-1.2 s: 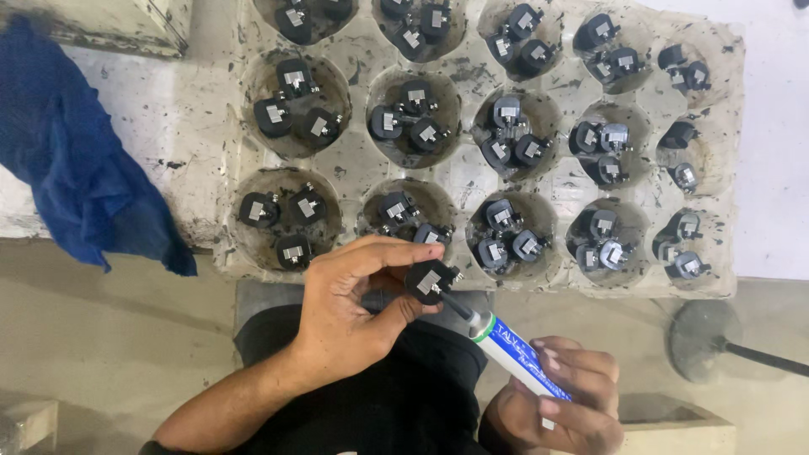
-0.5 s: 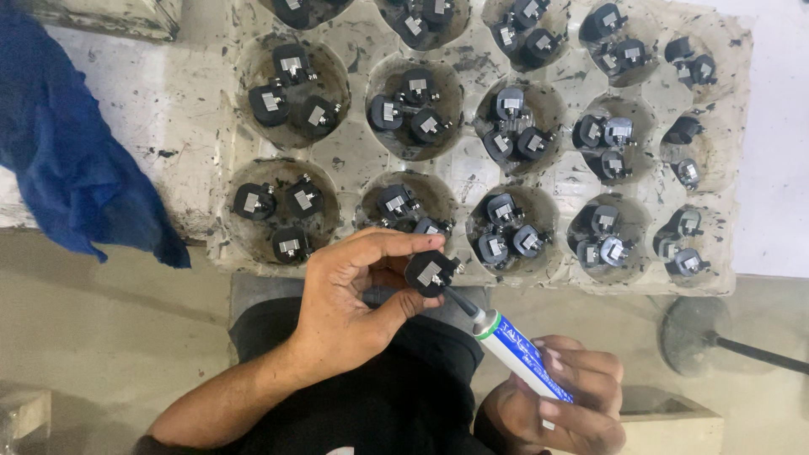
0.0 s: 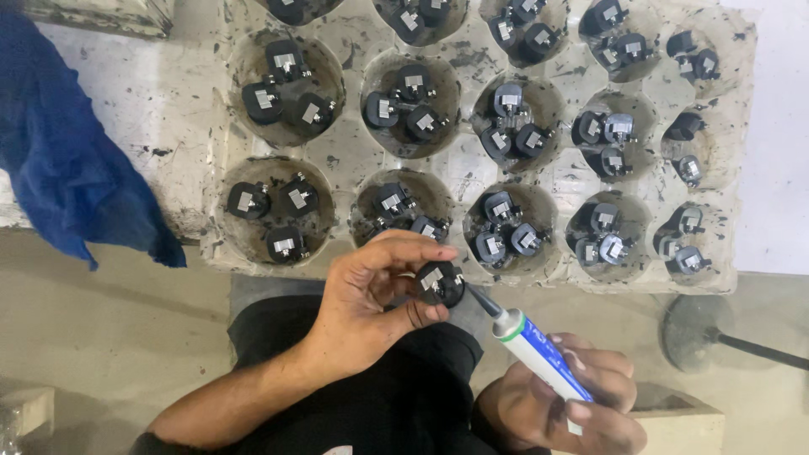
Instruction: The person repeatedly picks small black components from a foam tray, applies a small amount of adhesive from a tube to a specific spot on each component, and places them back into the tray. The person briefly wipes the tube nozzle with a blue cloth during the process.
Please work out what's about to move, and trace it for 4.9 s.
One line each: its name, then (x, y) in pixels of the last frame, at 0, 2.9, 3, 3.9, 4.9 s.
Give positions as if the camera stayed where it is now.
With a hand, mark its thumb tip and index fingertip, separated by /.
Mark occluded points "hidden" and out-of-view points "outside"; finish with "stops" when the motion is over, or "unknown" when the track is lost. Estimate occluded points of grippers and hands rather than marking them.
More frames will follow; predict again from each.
blue and white adhesive tube: (536, 353) (685, 378) (693, 382) (519, 358) (499, 352)
small black component: (439, 282) (706, 147) stops
small black component: (685, 126) hidden (748, 148) (427, 277) (393, 288)
right hand: (555, 367)/(588, 396) (700, 405)/(724, 417) (708, 407)/(723, 414) (530, 359)/(571, 390) (512, 358)/(540, 389)

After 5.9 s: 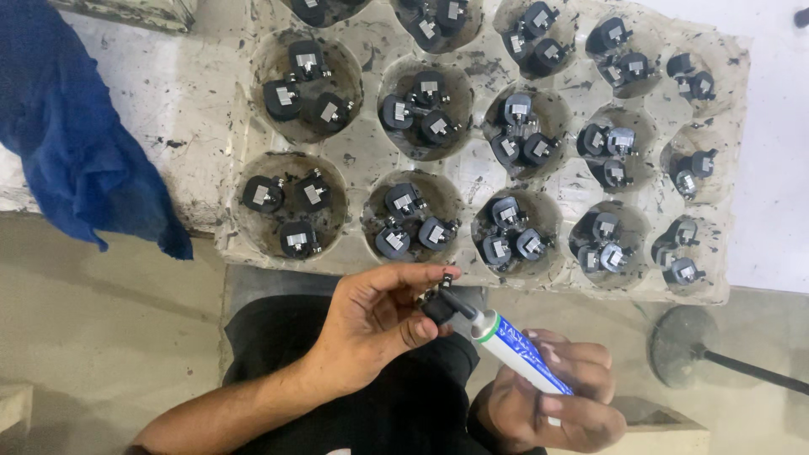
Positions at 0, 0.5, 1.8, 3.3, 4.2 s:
blue and white adhesive tube: (513, 351) (514, 345) (683, 393) (511, 349) (483, 344)
small black component: (439, 302) (432, 297) hidden (678, 150) (678, 150)
small black component: (684, 182) (684, 182) (684, 182) (407, 284) (393, 280)
right hand: (540, 358)/(571, 391) (533, 358)/(562, 386) (697, 416)/(713, 437) (524, 367)/(560, 383) (488, 384)/(522, 375)

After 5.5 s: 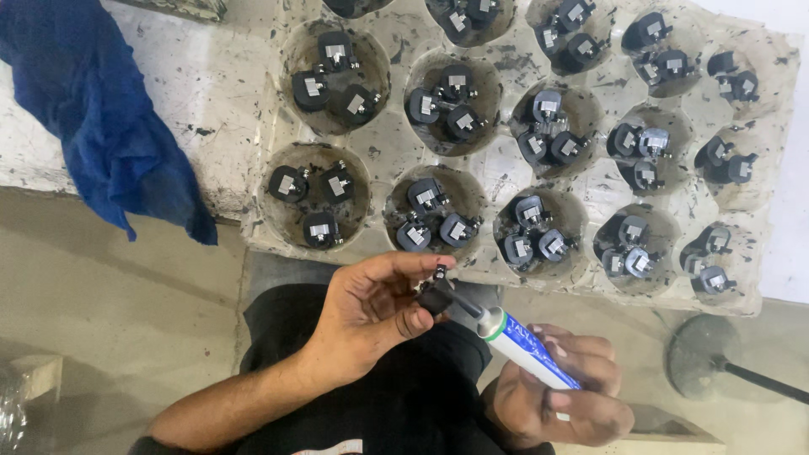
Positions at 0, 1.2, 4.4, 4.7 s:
blue and white adhesive tube: (522, 349) (570, 364) (679, 366) (681, 365)
small black component: (435, 293) (428, 291) (716, 186) (716, 186)
small black component: (743, 86) (743, 86) hidden (801, 96)
right hand: (547, 350)/(577, 384) (585, 376)/(619, 401) (685, 381)/(704, 406) (682, 377)/(700, 403)

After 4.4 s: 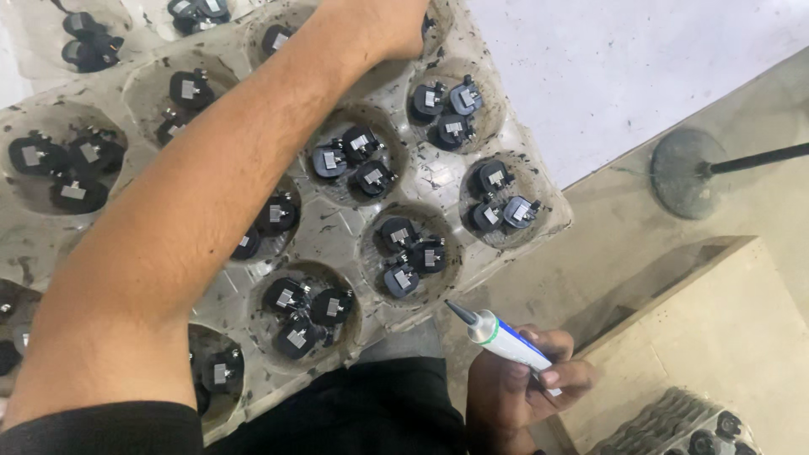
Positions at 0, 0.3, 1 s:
blue and white adhesive tube: (508, 344) (517, 335) (368, 418)
small black component: hidden (447, 9) outside
right hand: (516, 360)/(550, 371) (521, 350)/(552, 363) (388, 444)/(425, 437)

